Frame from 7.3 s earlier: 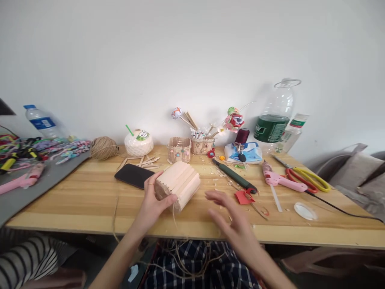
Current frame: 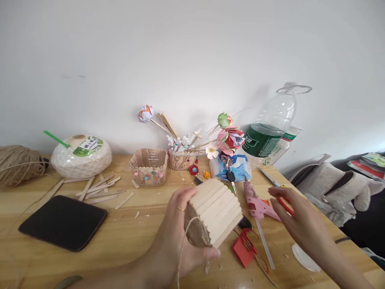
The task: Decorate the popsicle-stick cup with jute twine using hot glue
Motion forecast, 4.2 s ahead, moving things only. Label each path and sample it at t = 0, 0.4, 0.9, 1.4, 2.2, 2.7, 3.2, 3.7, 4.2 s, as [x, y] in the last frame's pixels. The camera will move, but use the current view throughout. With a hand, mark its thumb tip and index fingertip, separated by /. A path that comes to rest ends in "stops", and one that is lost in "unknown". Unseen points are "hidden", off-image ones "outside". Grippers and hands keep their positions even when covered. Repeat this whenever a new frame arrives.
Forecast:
popsicle-stick cup: [214, 214] [208, 207] [207, 217] [205, 221] [193, 227] [194, 226] [194, 229] [197, 226] [198, 224]
jute twine strand: [183, 244] [198, 241] [217, 238] [203, 246] [189, 240] [188, 243] [191, 247] stops
left hand: [213, 250]/[198, 192] [202, 235]/[191, 194] [212, 243]/[191, 195] [193, 249]/[186, 203] [183, 236]/[177, 202] [181, 236]/[179, 202] [184, 238]/[179, 202] stops

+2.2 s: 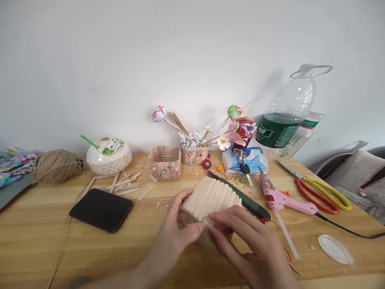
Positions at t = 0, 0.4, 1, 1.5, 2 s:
right hand: [217, 225]/[208, 221] [220, 234]/[210, 234] [231, 246]/[216, 238] [226, 237]/[213, 236] [227, 242]/[214, 238]

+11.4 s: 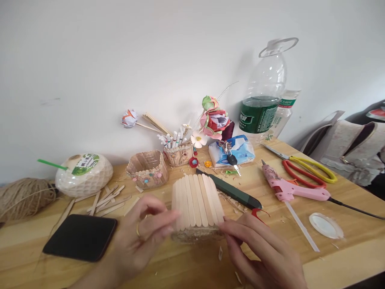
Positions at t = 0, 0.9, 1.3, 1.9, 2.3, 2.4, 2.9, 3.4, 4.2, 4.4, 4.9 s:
popsicle-stick cup: [197, 207] [195, 205] [194, 206] [193, 206] [190, 207] [189, 207] [191, 207] [186, 209] [181, 238] [194, 206] [193, 222]
jute twine strand: [208, 229] [208, 228] [207, 229] [206, 230] [205, 230] [205, 231] [206, 230] [198, 236] [218, 256] [223, 219] [223, 219]
left hand: [166, 224]/[179, 211] [194, 224]/[187, 184] [182, 227]/[183, 183] [198, 227]/[179, 182] [192, 225]/[175, 183] [191, 224]/[174, 183] [187, 212]/[176, 180] [169, 237]/[182, 179] [176, 206]/[179, 209] [174, 202]/[179, 183] [183, 200]/[170, 187]
right hand: [231, 230]/[220, 228] [225, 227]/[218, 232] [228, 234]/[215, 234] [218, 234]/[208, 235] [217, 230]/[210, 237] [217, 231]/[210, 238] [218, 229]/[210, 236] [213, 233]/[207, 242] [221, 224]/[210, 219] [225, 233]/[234, 187] [203, 258]/[225, 198]

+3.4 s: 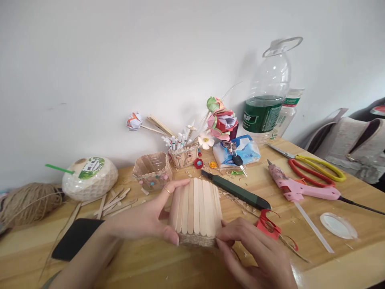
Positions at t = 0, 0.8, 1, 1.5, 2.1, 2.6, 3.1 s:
popsicle-stick cup: [196, 212] [192, 243] [205, 210] [204, 226] [198, 236] [198, 233] [200, 233]
jute twine strand: [211, 239] [234, 260] [235, 222] [235, 222] [235, 222] [240, 280] [235, 277]
left hand: [182, 241]/[190, 182] [188, 209]/[189, 212] [186, 205]/[188, 185] [193, 203]/[177, 190] outside/[215, 202] outside/[212, 200] [214, 281]/[209, 201]
right hand: [225, 236]/[220, 246] [233, 227]/[221, 222] [239, 236]/[245, 189] [216, 262]/[237, 200] [259, 232]/[246, 212] outside [308, 241]/[291, 234]

